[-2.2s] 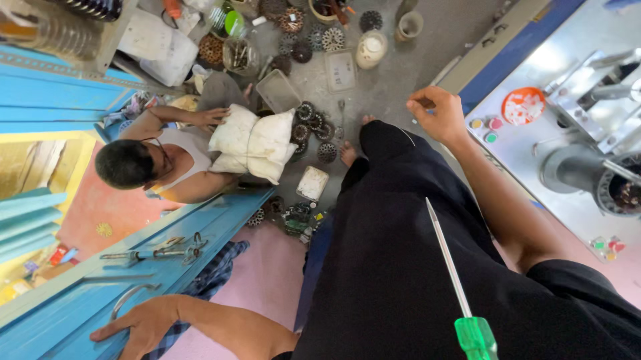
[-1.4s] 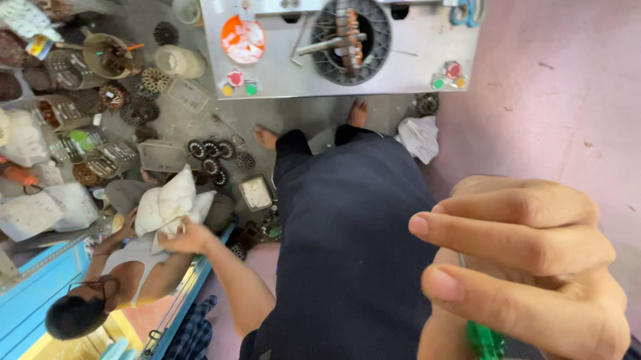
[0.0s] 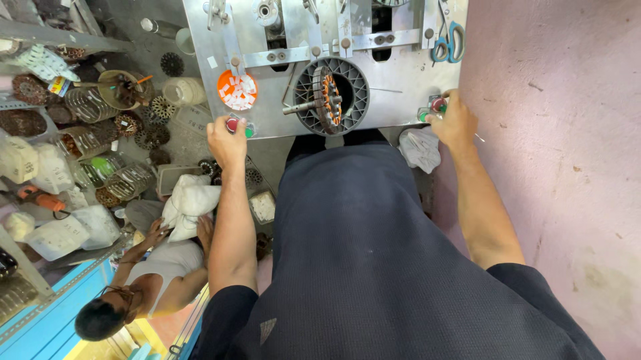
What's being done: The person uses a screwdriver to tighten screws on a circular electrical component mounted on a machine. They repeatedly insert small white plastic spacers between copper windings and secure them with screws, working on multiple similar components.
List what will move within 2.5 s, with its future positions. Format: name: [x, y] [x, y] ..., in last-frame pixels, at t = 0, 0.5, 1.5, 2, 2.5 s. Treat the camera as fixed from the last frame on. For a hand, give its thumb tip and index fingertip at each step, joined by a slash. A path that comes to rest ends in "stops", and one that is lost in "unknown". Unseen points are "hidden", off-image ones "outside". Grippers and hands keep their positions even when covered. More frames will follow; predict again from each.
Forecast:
green-handled screwdriver: [443, 108] [440, 99] [415, 106] [431, 99] [429, 88]
left hand: [244, 120]/[229, 118] [245, 123]/[231, 121] [241, 99]/[239, 90] [235, 99]/[229, 96] [233, 96]/[228, 92]
right hand: [427, 117]/[445, 96] [437, 107]/[438, 83] [364, 105]/[404, 82] [377, 105]/[417, 77] [378, 88]/[423, 54]

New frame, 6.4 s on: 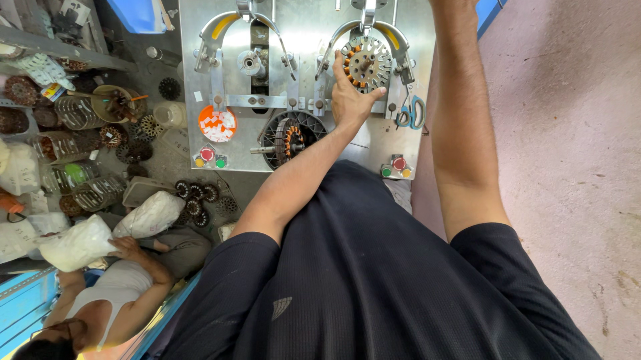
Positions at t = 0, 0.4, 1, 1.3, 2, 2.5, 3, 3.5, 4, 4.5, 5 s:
green-handled screwdriver: hidden hidden hidden hidden [418, 168] [418, 186] [414, 161] [331, 148] [351, 163] [339, 161] [302, 167]
dark copper-wound stator with shaft: [288, 143] [288, 143] [288, 143] [288, 143] [288, 143] [288, 143] [288, 143] [285, 140] [274, 138] stops
left hand: [382, 93]/[333, 51] [383, 94]/[335, 52] [385, 91]/[336, 50] [382, 91]/[329, 67] [356, 83]/[356, 86] [354, 79]/[355, 79] [350, 107]/[343, 92] [260, 140]/[264, 111] [211, 121]/[208, 113] [221, 128]/[217, 123] [214, 129]/[209, 124]

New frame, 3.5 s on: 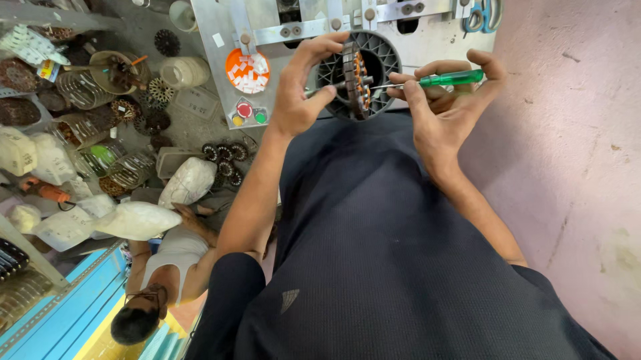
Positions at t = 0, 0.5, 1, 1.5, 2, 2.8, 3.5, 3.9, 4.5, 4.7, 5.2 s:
green-handled screwdriver: [429, 81] [446, 96] [430, 96] [396, 112] [380, 127] [402, 115] [394, 117] [392, 116] [412, 92] [409, 77] [411, 83]
dark copper-wound stator with shaft: [356, 81] [355, 82] [355, 82] [355, 82] [355, 82] [358, 95] [360, 98] [363, 100] [362, 103] [361, 103] [361, 108]
small white plastic spacer: hidden hidden hidden [270, 81] [344, 113] [375, 100] [372, 97] [371, 98] hidden hidden hidden
left hand: [330, 88]/[336, 47] [249, 75]/[244, 66] [260, 81]/[254, 76] [266, 84]/[260, 79] [334, 113]/[331, 110] [349, 98]/[359, 65] [357, 98]/[364, 73] [359, 95]/[366, 75] [359, 99]/[365, 74] [360, 102]/[366, 74] [358, 109]/[371, 75]
right hand: [413, 79]/[469, 56] [446, 82]/[474, 68] [429, 82]/[454, 66] [372, 102]/[367, 93] [352, 117]/[357, 110] [382, 102]/[386, 97] [377, 100]/[378, 96] [379, 101]/[375, 96] [383, 104]/[381, 93] [378, 100]/[381, 90] [381, 104]/[385, 94]

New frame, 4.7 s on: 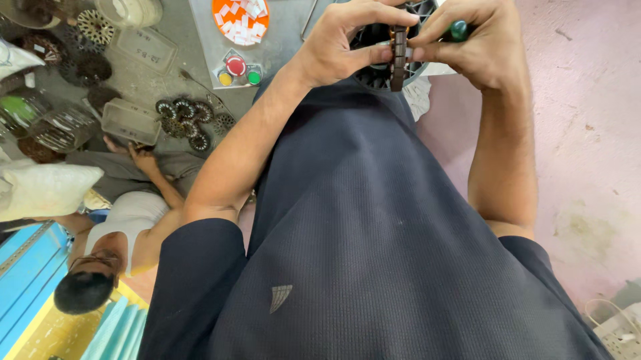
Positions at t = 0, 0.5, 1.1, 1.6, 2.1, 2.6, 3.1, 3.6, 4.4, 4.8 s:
green-handled screwdriver: [457, 31] [459, 39] [452, 49] [447, 55] [456, 73] [420, 103] [467, 73] [447, 24] [504, 30] [509, 46]
dark copper-wound stator with shaft: [399, 56] [403, 60] [400, 67] [387, 55] [384, 44] [380, 52] [382, 54] [381, 61] [388, 31] [388, 31]
left hand: [393, 55]/[411, 19] [387, 64]/[418, 21] [387, 67]/[417, 33] [380, 74]/[411, 21] [394, 88]/outside [376, 57]/[405, 17] [381, 49]/[408, 20] [386, 53]/[405, 27] [252, 0]/outside outside
right hand: [413, 56]/[421, 43] [414, 60]/[424, 49] [413, 68]/[424, 56] [432, 59]/[465, 15] [431, 68]/[510, 67] [406, 79]/[433, 121] [437, 57]/[508, 59] [426, 34]/outside [480, 26]/[568, 27] [489, 49]/[570, 41]

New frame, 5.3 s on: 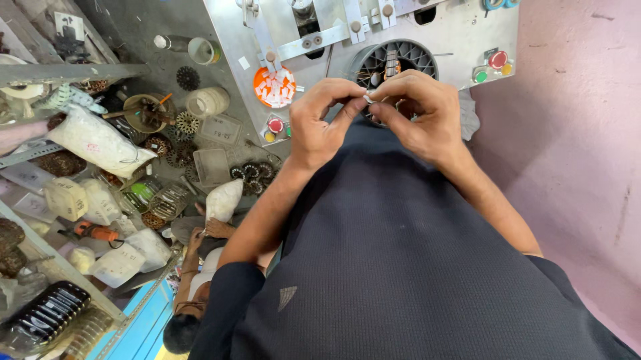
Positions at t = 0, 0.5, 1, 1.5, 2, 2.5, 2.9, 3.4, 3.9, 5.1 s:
dark copper-wound stator with shaft: [392, 72] [392, 72] [392, 72] [391, 92] [395, 100] stops
small white plastic spacer: [369, 97] [398, 84] [416, 88] [407, 95] [405, 94] [404, 94] [401, 95] [399, 96] hidden hidden
left hand: [361, 98]/[357, 88] [388, 95]/[389, 85] [407, 91]/[407, 82] [383, 94]/[403, 54] [393, 98]/[402, 71] [394, 98]/[402, 70] [391, 94]/[401, 72] [389, 93]/[397, 74] [388, 96]/[396, 75] [389, 101]/[402, 66]
right hand: [375, 105]/[377, 92] [404, 92]/[408, 82] [420, 91]/[430, 78] [411, 96]/[419, 90] [407, 96]/[414, 90] [407, 97]/[414, 92] [409, 98]/[409, 96] [406, 99]/[407, 99] [408, 98]/[408, 96] [403, 95]/[409, 85]

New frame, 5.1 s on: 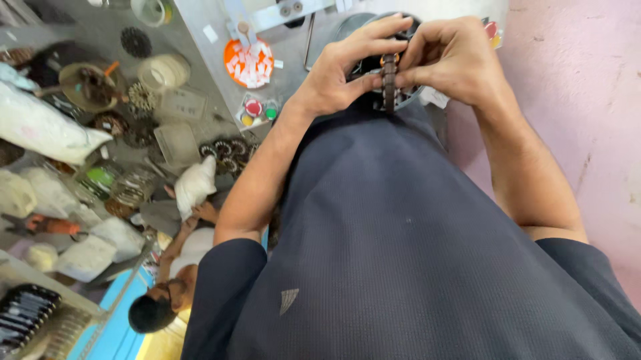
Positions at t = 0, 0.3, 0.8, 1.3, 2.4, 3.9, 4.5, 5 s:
dark copper-wound stator with shaft: [389, 80] [390, 80] [409, 73] [410, 67] [418, 65] [469, 27] [442, 56] [433, 66]
left hand: [387, 84]/[404, 46] [382, 81]/[404, 51] [388, 79]/[413, 37] [386, 75]/[413, 32] [394, 74]/[421, 33] [439, 39]/outside [414, 61]/[444, 17] [412, 65]/[436, 26]
right hand: [401, 77]/[408, 66] [400, 81]/[403, 68] outside outside outside [447, 92]/[442, 89] [424, 176]/[421, 176] [423, 167]/[425, 166]

